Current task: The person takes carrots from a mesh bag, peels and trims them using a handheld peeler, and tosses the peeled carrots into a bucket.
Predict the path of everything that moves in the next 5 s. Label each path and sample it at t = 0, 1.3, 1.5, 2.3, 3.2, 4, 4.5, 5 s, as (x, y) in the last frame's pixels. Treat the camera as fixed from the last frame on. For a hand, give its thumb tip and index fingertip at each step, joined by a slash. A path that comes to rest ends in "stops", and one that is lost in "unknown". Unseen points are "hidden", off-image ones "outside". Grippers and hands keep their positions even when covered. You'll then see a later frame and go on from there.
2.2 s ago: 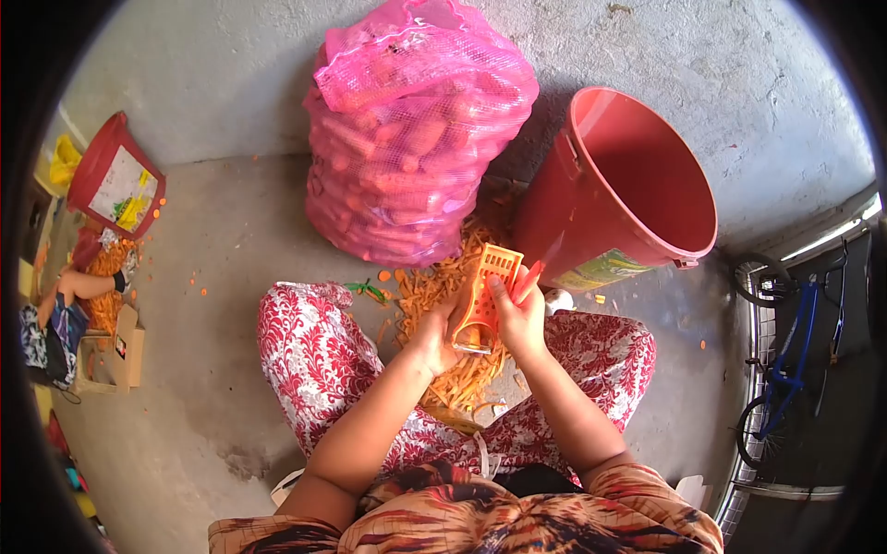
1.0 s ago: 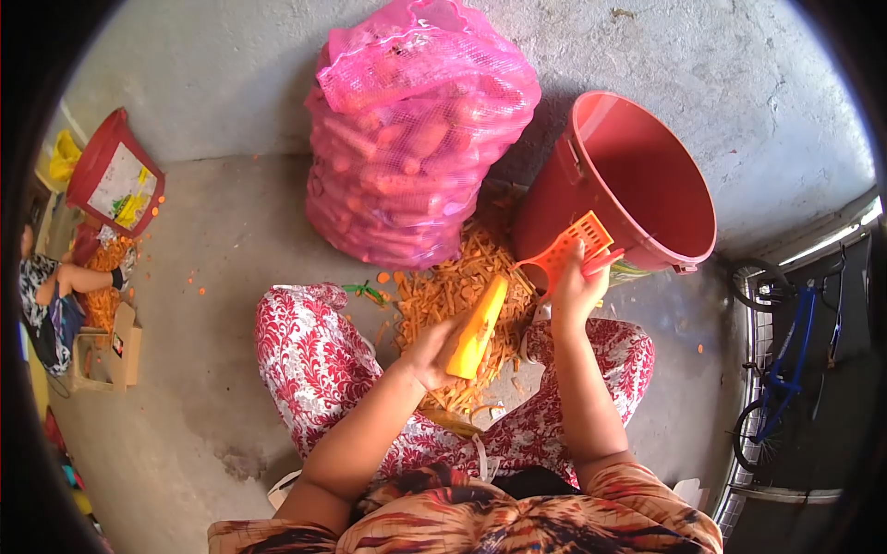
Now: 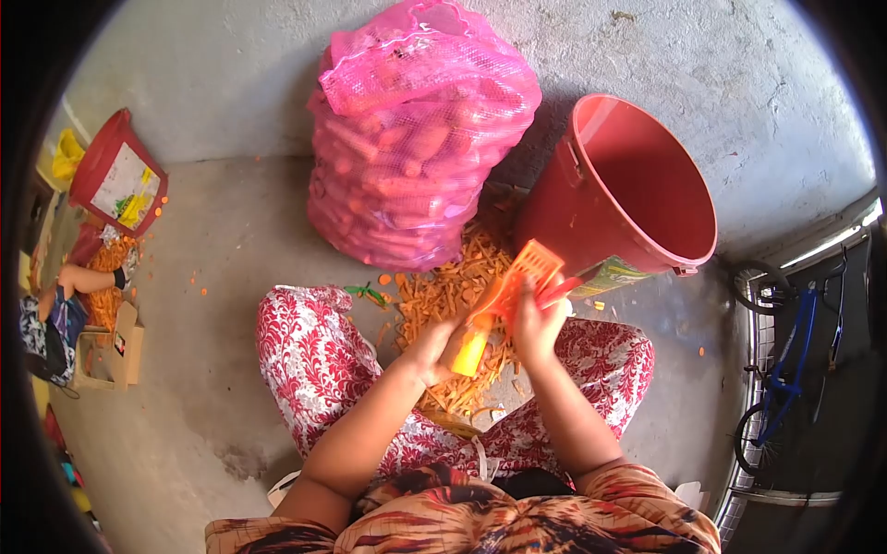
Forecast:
orange carrot: (475, 332) (484, 343) (471, 324) (466, 315) (475, 327) (449, 309) stops
orange plastic peeler: (516, 284) (582, 252) (522, 285) (506, 296) (557, 267) (500, 320) (493, 344) (491, 344)
red-handled knife: (565, 288) (613, 256) (571, 282) (555, 292) (596, 269) (517, 303) (494, 319) (489, 315)
left hand: (460, 309)/(486, 322) (466, 319)/(492, 334) (460, 307)/(485, 315) (454, 304)/(479, 312) (476, 348)/(463, 318) (469, 316)/(463, 304) (463, 321)/(454, 304) (463, 324)/(453, 307)
right hand: (527, 276)/(531, 271) (592, 244)/(596, 245) (529, 271)/(535, 265) (515, 281)/(520, 278) (568, 256)/(567, 252) (503, 313)/(505, 305) (498, 342)/(493, 329) (496, 343)/(487, 331)

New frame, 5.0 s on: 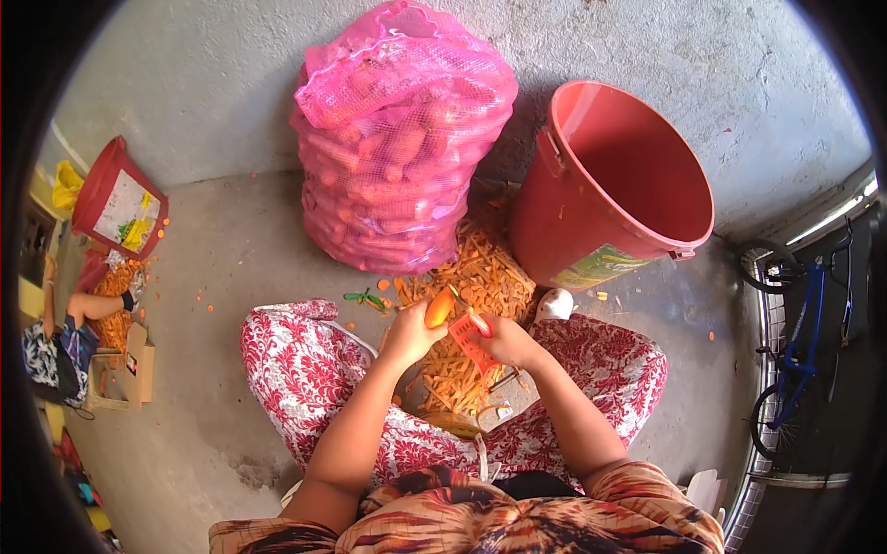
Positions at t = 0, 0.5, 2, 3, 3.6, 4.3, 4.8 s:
orange carrot: (435, 313) (437, 316) (445, 320) (429, 307) (430, 316) (431, 337) (456, 341)
orange plastic peeler: (475, 345) (476, 345) (483, 332) (471, 350) (467, 353) (472, 359) (486, 375)
red-handled knife: (473, 316) (475, 316) (490, 306) (465, 322) (463, 326) (469, 332) hidden
left hand: (445, 326)/(435, 309) (444, 327)/(435, 313) (449, 344)/(445, 307) (425, 319)/(419, 300) (420, 329)/(423, 310) (426, 366)/(438, 353) (452, 371)/(462, 341)
right hand: (480, 343)/(472, 332) (481, 342)/(471, 331) (484, 324)/(483, 319) (473, 345)/(467, 334) (470, 346)/(465, 343) (472, 344)/(471, 341) (483, 369)/(481, 372)

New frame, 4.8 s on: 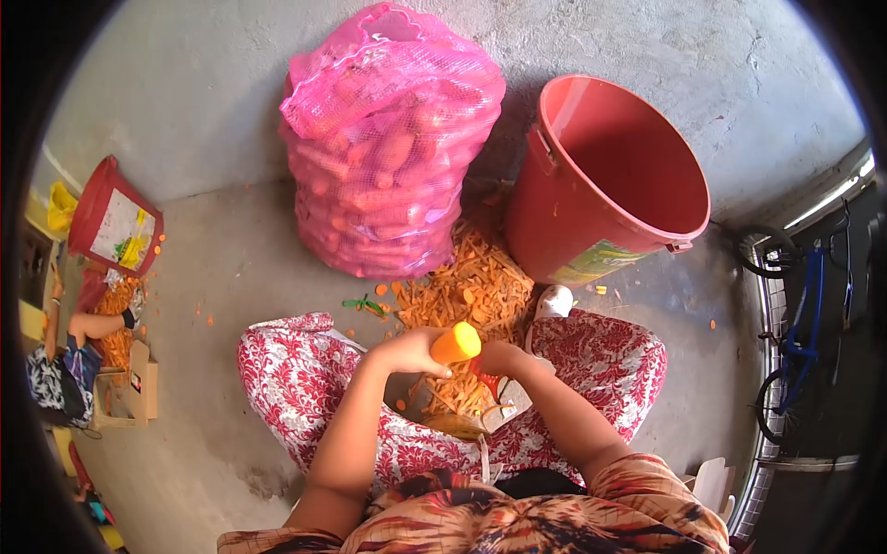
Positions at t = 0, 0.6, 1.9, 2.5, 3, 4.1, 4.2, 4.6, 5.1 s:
orange carrot: (452, 346) (610, 140) hidden hidden hidden hidden hidden hidden hidden
orange carrot: hidden hidden hidden hidden (402, 26) (453, 291) (449, 292) (440, 317) (439, 312)
orange plastic peeler: (485, 377) (474, 370) (499, 320) (498, 331) (489, 316) (493, 304) (491, 287) (477, 292) (452, 307)
red-handled knife: hidden hidden (462, 301) (458, 308) (456, 290) (543, 277) (536, 277) (520, 280) (510, 294)
left hand: (449, 376)/(458, 346) (624, 131)/(614, 96) (401, 44)/(377, 46) (397, 44)/(392, 53) (405, 31)/(399, 19) (430, 291)/(457, 281) (437, 301)/(459, 293) (423, 297)/(452, 304) (439, 293)/(463, 296)
right hand: (482, 371)/(481, 374) (476, 368)/(478, 372) (486, 306)/(485, 302) (477, 312)/(479, 311) (479, 300)/(479, 298) (496, 279)/(502, 266) (493, 272)/(503, 262) (475, 278)/(485, 271) (455, 291)/(469, 276)

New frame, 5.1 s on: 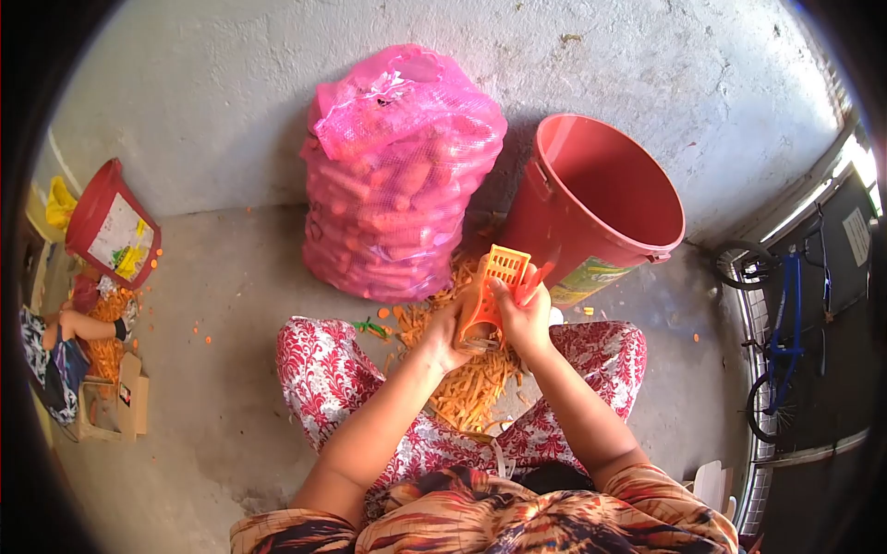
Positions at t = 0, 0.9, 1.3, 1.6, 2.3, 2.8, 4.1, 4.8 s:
orange carrot: (468, 307) (481, 316) (467, 322) (469, 328) (477, 325) (486, 335) (477, 340) (471, 338)
orange plastic peeler: (488, 294) (587, 210) (484, 295) (487, 297) (568, 246) (592, 241) (498, 294) (488, 307)
red-handled knife: (535, 281) (622, 201) (528, 280) (530, 286) (597, 245) (620, 244) (536, 286) (533, 297)
left hand: (468, 290)/(489, 293) (464, 299)/(488, 308) (465, 293)/(489, 297) (465, 294)/(490, 297) (466, 305)/(490, 314) (472, 310)/(497, 323) (470, 307)/(491, 314) (469, 301)/(492, 308)
right hand: (491, 280)/(501, 269) (598, 197)/(605, 205) (482, 289)/(495, 271) (486, 289)/(500, 275) (572, 235)/(587, 234) (593, 233)/(607, 235) (498, 287)/(514, 275) (488, 300)/(500, 286)

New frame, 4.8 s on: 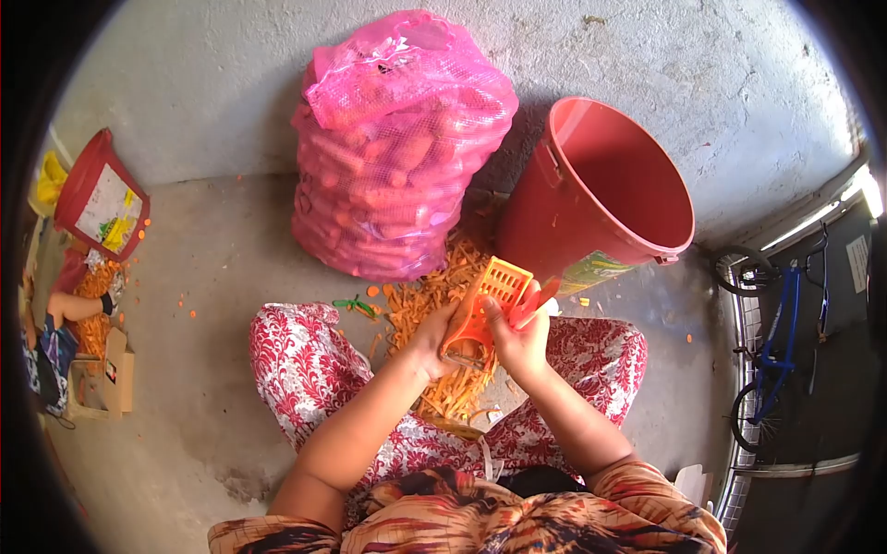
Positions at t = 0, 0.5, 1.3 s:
orange carrot: (464, 337) (462, 326) (454, 313)
orange plastic peeler: (486, 307) (480, 302) (539, 259)
red-handled knife: (538, 301) (520, 281) (575, 262)
left hand: (465, 297)/(490, 305) (460, 291)/(485, 300) (456, 304)/(469, 306)
right hand: (487, 300)/(501, 285) (483, 287)/(492, 272) (535, 256)/(554, 250)

